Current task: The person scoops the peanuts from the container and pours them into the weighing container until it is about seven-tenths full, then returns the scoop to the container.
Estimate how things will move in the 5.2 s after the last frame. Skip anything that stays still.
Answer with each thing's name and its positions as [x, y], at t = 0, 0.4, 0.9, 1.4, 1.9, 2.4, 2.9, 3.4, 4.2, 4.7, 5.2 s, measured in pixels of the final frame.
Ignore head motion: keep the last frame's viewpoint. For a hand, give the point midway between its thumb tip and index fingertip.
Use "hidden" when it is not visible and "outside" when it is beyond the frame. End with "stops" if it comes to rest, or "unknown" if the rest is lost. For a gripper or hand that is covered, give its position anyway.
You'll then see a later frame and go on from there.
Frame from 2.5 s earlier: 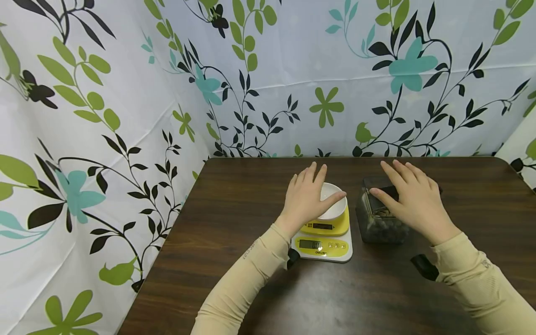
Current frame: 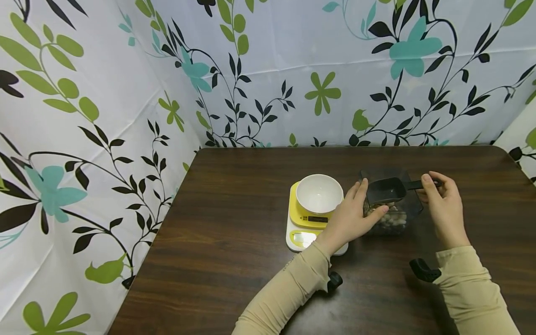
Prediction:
black plastic scoop: [396, 189] [397, 188] [402, 180] [406, 178] [402, 180] [397, 184] [392, 184] [394, 188] [397, 187] [390, 185] [394, 192]
right hand: [420, 175] [419, 178] [428, 171] [423, 164] [415, 169] [414, 172] [405, 171] [407, 177] [415, 176] [404, 177] [411, 182]

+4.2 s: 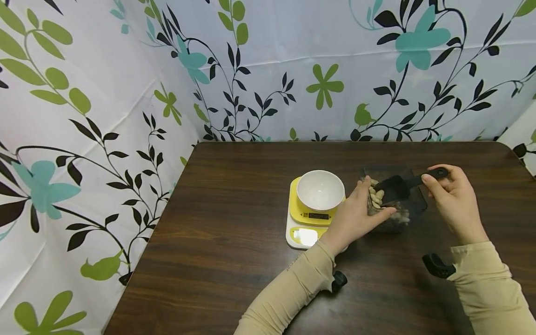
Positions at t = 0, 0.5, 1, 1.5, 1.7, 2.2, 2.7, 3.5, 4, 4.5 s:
right hand: [419, 173] [409, 175] [416, 180] [418, 180] [418, 179] [418, 178] [410, 181] [413, 181] [423, 180] [428, 184]

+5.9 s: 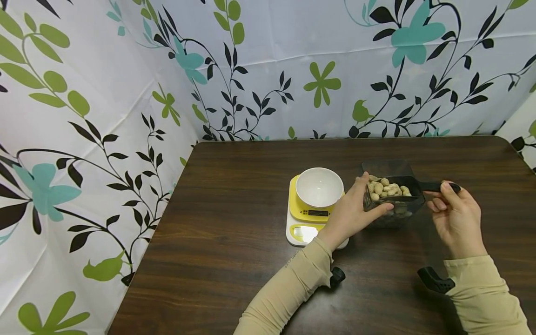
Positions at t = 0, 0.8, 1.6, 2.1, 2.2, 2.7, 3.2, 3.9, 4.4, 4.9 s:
black plastic scoop: [408, 187] [409, 189] [411, 186] [408, 173] [402, 169] [370, 156] [355, 163] [349, 169] [347, 174] [347, 176]
scoopful of peanuts: [390, 190] [392, 190] [394, 187] [387, 174] [382, 170] [351, 159] [337, 166] [333, 174] [326, 189] [317, 196]
left hand: [374, 187] [374, 188] [373, 187] [359, 175] [354, 172] [324, 165] [310, 177] [310, 185] stops
right hand: [437, 184] [440, 188] [444, 184] [442, 172] [436, 167] [398, 152] [377, 155] [367, 160] [358, 160] [359, 160]

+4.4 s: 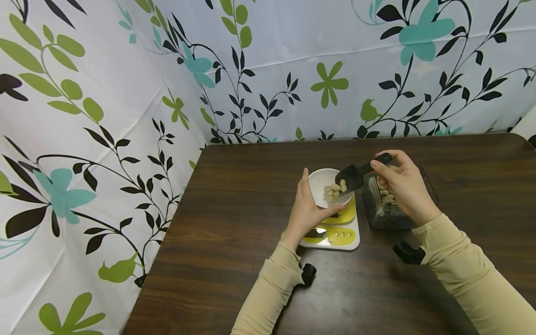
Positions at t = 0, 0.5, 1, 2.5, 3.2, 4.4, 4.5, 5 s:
black plastic scoop: [357, 174] [356, 176] [357, 171] [420, 167] [420, 169] [413, 181] [413, 182] [408, 184]
clear plastic peanut container: [394, 201] [394, 201] [394, 201] [405, 198] [406, 197] [404, 197] [405, 198] hidden
scoopful of peanuts: [336, 189] [327, 197] stops
left hand: [319, 186] [320, 185] [320, 181] [385, 179] [383, 181] stops
right hand: [368, 160] [369, 159] [377, 155] [439, 150] [420, 153] [420, 170] stops

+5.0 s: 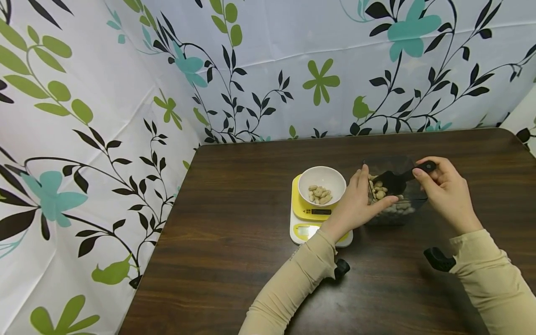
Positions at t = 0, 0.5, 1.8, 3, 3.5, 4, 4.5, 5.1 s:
black plastic scoop: [399, 180] [397, 179] [394, 180] [403, 182] [407, 182] [408, 180] [409, 180] [413, 182]
scoopful of peanuts: hidden hidden hidden [383, 187] [386, 184] [388, 181] [389, 180] [394, 180]
right hand: [410, 167] [409, 166] [409, 169] [426, 175] [431, 178] [433, 178] [436, 178] [441, 181]

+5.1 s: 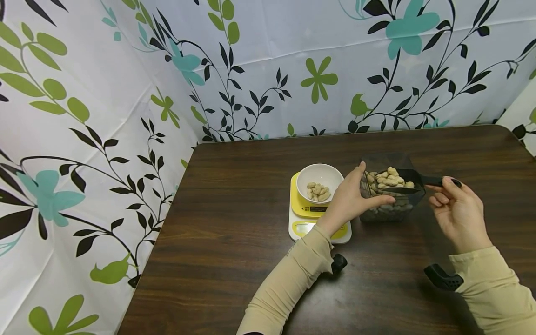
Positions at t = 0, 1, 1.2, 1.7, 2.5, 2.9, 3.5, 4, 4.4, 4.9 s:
black plastic scoop: [410, 181] [399, 163] [397, 159] [366, 156] [352, 162] stops
scoopful of peanuts: [391, 179] [379, 162] [377, 159] [348, 159] [337, 169] [336, 173] [325, 182] [319, 186] stops

